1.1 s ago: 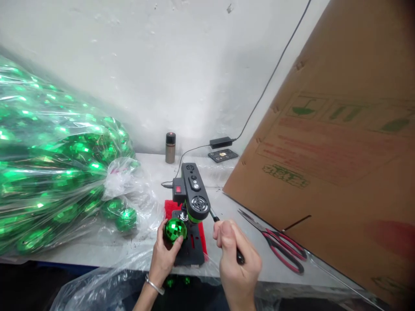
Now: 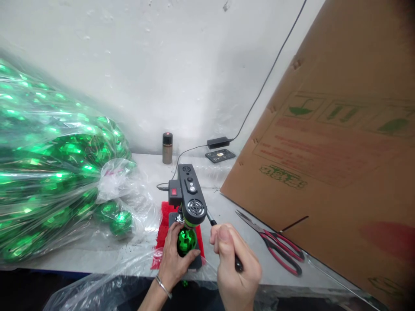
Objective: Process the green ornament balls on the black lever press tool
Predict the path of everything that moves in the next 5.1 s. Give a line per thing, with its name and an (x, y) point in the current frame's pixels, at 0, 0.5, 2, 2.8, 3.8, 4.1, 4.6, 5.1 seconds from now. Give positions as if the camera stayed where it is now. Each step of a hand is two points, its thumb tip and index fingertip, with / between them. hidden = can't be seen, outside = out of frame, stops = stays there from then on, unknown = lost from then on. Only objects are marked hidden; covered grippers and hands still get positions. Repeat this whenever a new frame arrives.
green faceted ornament ball: (121, 224) (121, 224) (121, 224) (121, 224) (121, 223) (132, 218) (135, 216) (140, 231)
black press lever handle: (224, 242) (220, 250) (220, 247) (212, 250) (221, 245) (225, 244) stops
left hand: (193, 248)/(181, 224) (192, 246)/(179, 224) (191, 248)/(180, 226) (193, 250)/(181, 226) (119, 218)/(108, 215) (114, 222)/(116, 221) (142, 218)/(140, 204) (132, 226)/(141, 224)
right hand: (220, 231)/(213, 254) (219, 247)/(210, 268) (220, 251)/(209, 272) (218, 260)/(205, 277) unknown

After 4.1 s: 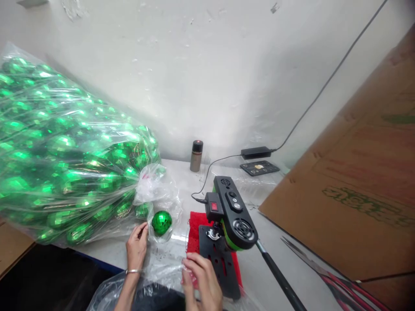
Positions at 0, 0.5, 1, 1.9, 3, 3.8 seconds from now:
green faceted ornament ball: (161, 223) (164, 222) (172, 239) (216, 263) (220, 260) (220, 261)
black press lever handle: (280, 278) (280, 278) (280, 278) (284, 288) (277, 285) (276, 286)
left hand: (146, 224)/(147, 222) (171, 225)/(169, 209) (165, 233)/(172, 231) (217, 274)/(208, 243) (225, 274)/(212, 241) (224, 274)/(213, 241)

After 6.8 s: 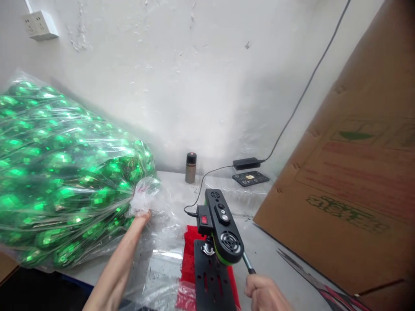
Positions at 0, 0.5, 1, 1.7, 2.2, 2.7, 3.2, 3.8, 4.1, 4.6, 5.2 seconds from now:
green faceted ornament ball: hidden hidden (159, 228) (184, 278) (180, 283) (195, 265) (210, 277) (217, 279) stops
black press lever handle: hidden hidden (259, 290) (263, 302) (267, 297) (270, 297) (270, 299) (269, 298) (264, 298) (262, 296) (262, 301)

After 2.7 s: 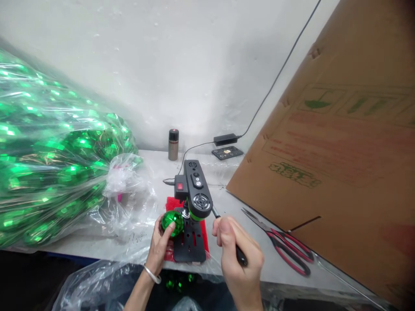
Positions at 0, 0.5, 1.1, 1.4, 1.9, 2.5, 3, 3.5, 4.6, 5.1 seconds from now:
green faceted ornament ball: (172, 225) (185, 233) (191, 236) (192, 237) (193, 236) (192, 237) (192, 235) (191, 234) hidden hidden
left hand: (172, 221)/(167, 214) (188, 242)/(177, 219) (198, 243)/(185, 221) stops
right hand: (222, 222)/(218, 245) (221, 227)/(217, 246) (220, 231)/(216, 249) (221, 240)/(215, 259) (223, 238)/(213, 258) (223, 241)/(213, 259) (223, 244)/(213, 260) (223, 228)/(217, 251) unknown

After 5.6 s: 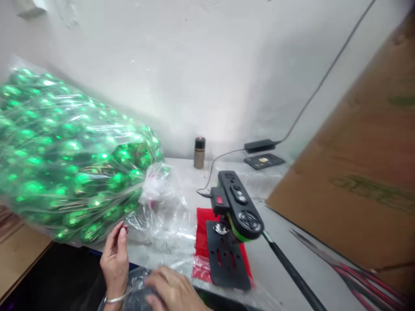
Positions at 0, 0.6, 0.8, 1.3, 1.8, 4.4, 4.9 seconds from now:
large clear bag of green ornaments: (75, 160) (73, 162) (72, 162) (73, 168) (73, 172) (73, 174) (75, 177)
magenta ribbon tie: (150, 206) (150, 206) (150, 206) (150, 206) (150, 206) (157, 189) (158, 189)
left hand: (125, 228)/(125, 223) (117, 193)/(119, 184) (130, 184)/(129, 176) (143, 195)/(144, 183) (152, 199)/(154, 193) (144, 174)/(149, 175) (147, 183)/(153, 179)

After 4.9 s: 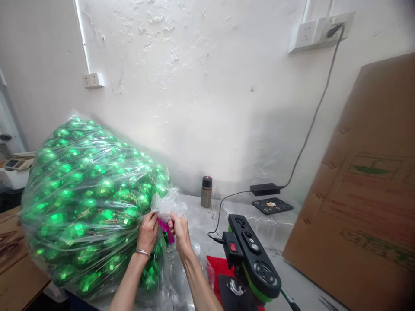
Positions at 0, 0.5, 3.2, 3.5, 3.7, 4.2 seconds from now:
magenta ribbon tie: (165, 227) (167, 222) (155, 215) (155, 220) (161, 219) (163, 214)
left hand: (156, 219)/(161, 216) (155, 215)/(159, 213) (153, 204)/(153, 204) (156, 209)/(157, 210) (161, 212)/(162, 214) (167, 211)/(167, 217)
right hand: (167, 210)/(168, 211) (169, 206)/(170, 207) (160, 206)/(159, 212) unknown

